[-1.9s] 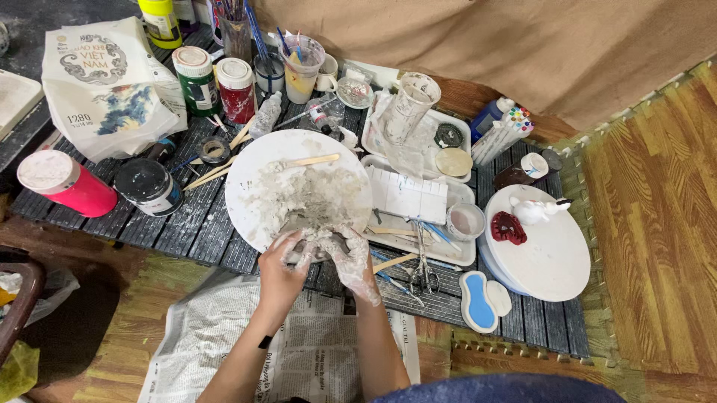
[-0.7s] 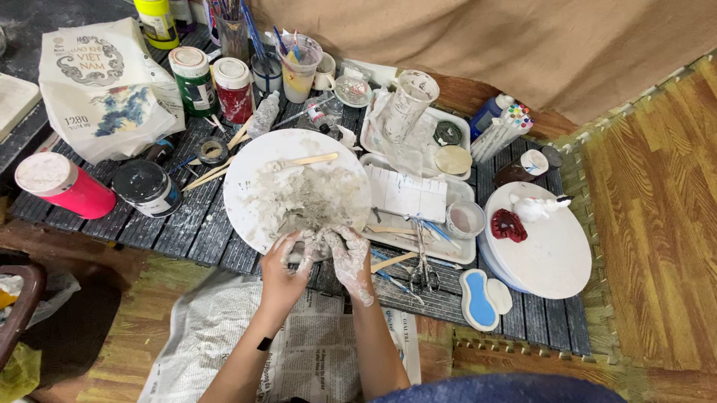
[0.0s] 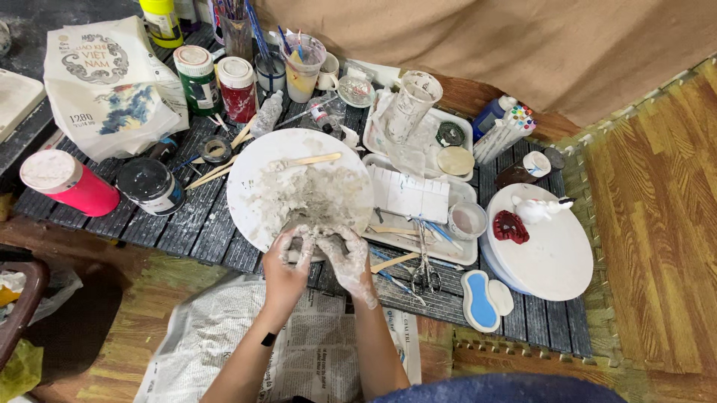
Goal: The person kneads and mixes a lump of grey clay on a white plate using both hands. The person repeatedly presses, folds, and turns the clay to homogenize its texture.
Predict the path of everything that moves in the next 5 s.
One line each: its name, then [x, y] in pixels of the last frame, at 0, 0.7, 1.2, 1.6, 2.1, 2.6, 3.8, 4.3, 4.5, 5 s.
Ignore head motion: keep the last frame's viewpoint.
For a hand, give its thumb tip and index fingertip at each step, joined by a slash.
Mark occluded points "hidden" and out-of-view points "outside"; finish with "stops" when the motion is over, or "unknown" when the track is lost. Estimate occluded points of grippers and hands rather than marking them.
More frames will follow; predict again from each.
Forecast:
lump of grey clay: [315, 240] [315, 236] [303, 219] [294, 222] [292, 222] [300, 222] [305, 222] [285, 214] [283, 213] [294, 201]
left hand: [309, 245]/[301, 228] [313, 247]/[310, 231] [260, 226]/[253, 207] [290, 226]/[271, 201] [286, 236]/[274, 206] [304, 250]/[278, 205] [277, 227]/[277, 197] [214, 222]/[231, 195] [226, 217]/[231, 194] [288, 234]/[262, 206]
right hand: [321, 240]/[321, 228] [332, 229]/[326, 218] [339, 205]/[340, 185] [307, 228]/[307, 205] [302, 227]/[301, 203] [317, 238]/[315, 201] [326, 232]/[323, 207] [275, 233]/[268, 216] [281, 219]/[277, 196] [285, 194]/[288, 178]

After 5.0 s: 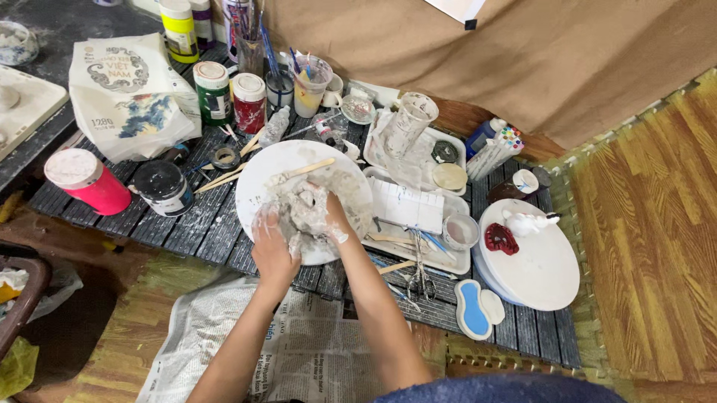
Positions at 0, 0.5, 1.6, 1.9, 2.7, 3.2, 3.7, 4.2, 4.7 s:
lump of grey clay: [304, 210] [319, 211] stops
right hand: [295, 204]/[299, 188] [341, 218]/[343, 203] [330, 198]/[339, 193] [337, 203]/[345, 191] [310, 208]/[323, 198] [319, 194]/[331, 187] [328, 212]/[337, 192] [329, 192]/[327, 178] [347, 176]/[342, 171]

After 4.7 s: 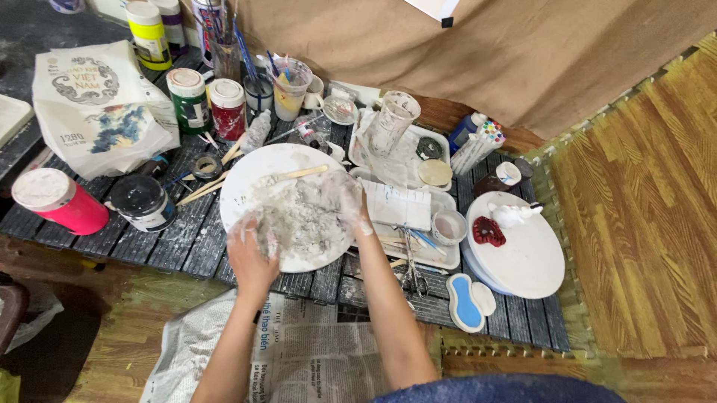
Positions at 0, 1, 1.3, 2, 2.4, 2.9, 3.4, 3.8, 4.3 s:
lump of grey clay: [307, 214] [302, 215] [299, 216] [294, 219] [297, 217] [321, 217] [317, 219] [311, 219] [309, 216]
left hand: [277, 244]/[255, 219] [270, 238]/[252, 217] [270, 239]/[249, 215] [261, 230]/[246, 211] [264, 235]/[245, 215] [316, 241]/[306, 200] [294, 235]/[303, 204] [302, 229]/[305, 203] [297, 217]/[292, 201]
right hand: [332, 177]/[328, 173] [323, 199]/[330, 187] [283, 226]/[306, 185] [308, 201]/[318, 187] [319, 216]/[333, 181] [325, 228]/[322, 198] [318, 231]/[317, 207] [319, 230]/[320, 202] [323, 223]/[333, 204]

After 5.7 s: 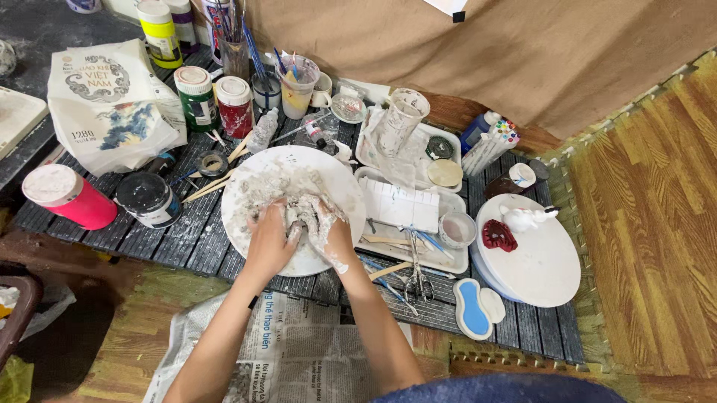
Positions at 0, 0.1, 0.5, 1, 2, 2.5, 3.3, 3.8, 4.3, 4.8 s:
lump of grey clay: [303, 214] [303, 214] [305, 214] [313, 222] [307, 232] [307, 233] [299, 216] stops
left hand: [301, 228]/[285, 200] [301, 229]/[286, 201] [303, 230]/[288, 207] [317, 233]/[304, 206] [305, 245]/[295, 226] [308, 243]/[296, 226] [280, 227]/[272, 213] [288, 238]/[276, 221] [293, 244]/[285, 230] [291, 242]/[283, 228]
right hand: [308, 214]/[303, 199] [307, 216]/[303, 200] [314, 206]/[311, 198] [326, 225]/[330, 205] [312, 241]/[314, 227] [317, 240]/[316, 220] [315, 239]/[315, 218] [323, 238]/[325, 222] [322, 232]/[322, 225] [322, 222]/[329, 210]

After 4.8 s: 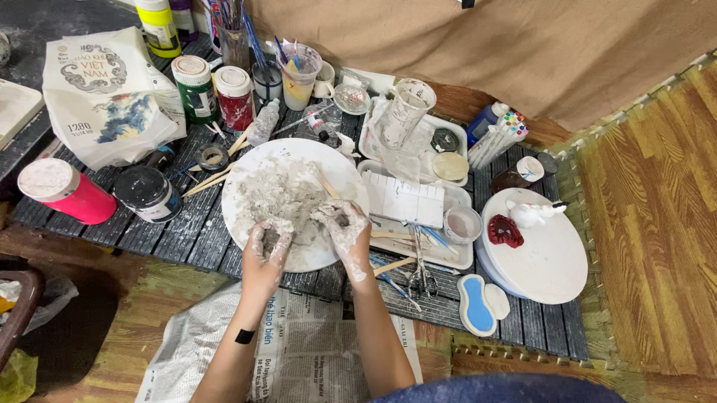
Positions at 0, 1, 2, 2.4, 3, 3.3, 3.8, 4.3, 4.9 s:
right hand: [319, 215]/[326, 204] [323, 255]/[331, 227] [321, 246]/[324, 233] [327, 244]/[325, 229] [324, 239]/[323, 229] [329, 242]/[335, 214] [335, 247]/[331, 224] [326, 249]/[330, 226] [326, 245]/[322, 226]

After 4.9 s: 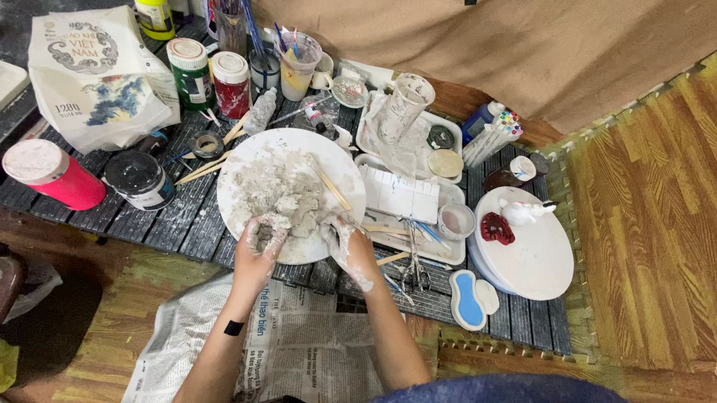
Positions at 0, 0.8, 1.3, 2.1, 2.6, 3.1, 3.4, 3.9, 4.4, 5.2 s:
lump of grey clay: [290, 201] [289, 202] [289, 201] [288, 202] [288, 204] [295, 230] [301, 235] stops
left hand: [283, 235]/[275, 218] [284, 237]/[274, 220] [284, 238]/[274, 219] [283, 238]/[272, 219] [284, 237]/[273, 219] [292, 244]/[279, 229] [296, 249]/[291, 230] [293, 254]/[291, 230] [295, 253]/[293, 233] [299, 246]/[292, 233]
right hand: [325, 238]/[320, 219] [328, 231]/[322, 218] [334, 233]/[324, 217] [331, 227]/[338, 212] [324, 231]/[327, 220] [313, 243]/[315, 222] [304, 248]/[304, 226] [312, 240]/[311, 233] [316, 237]/[311, 234] [310, 243]/[308, 228]

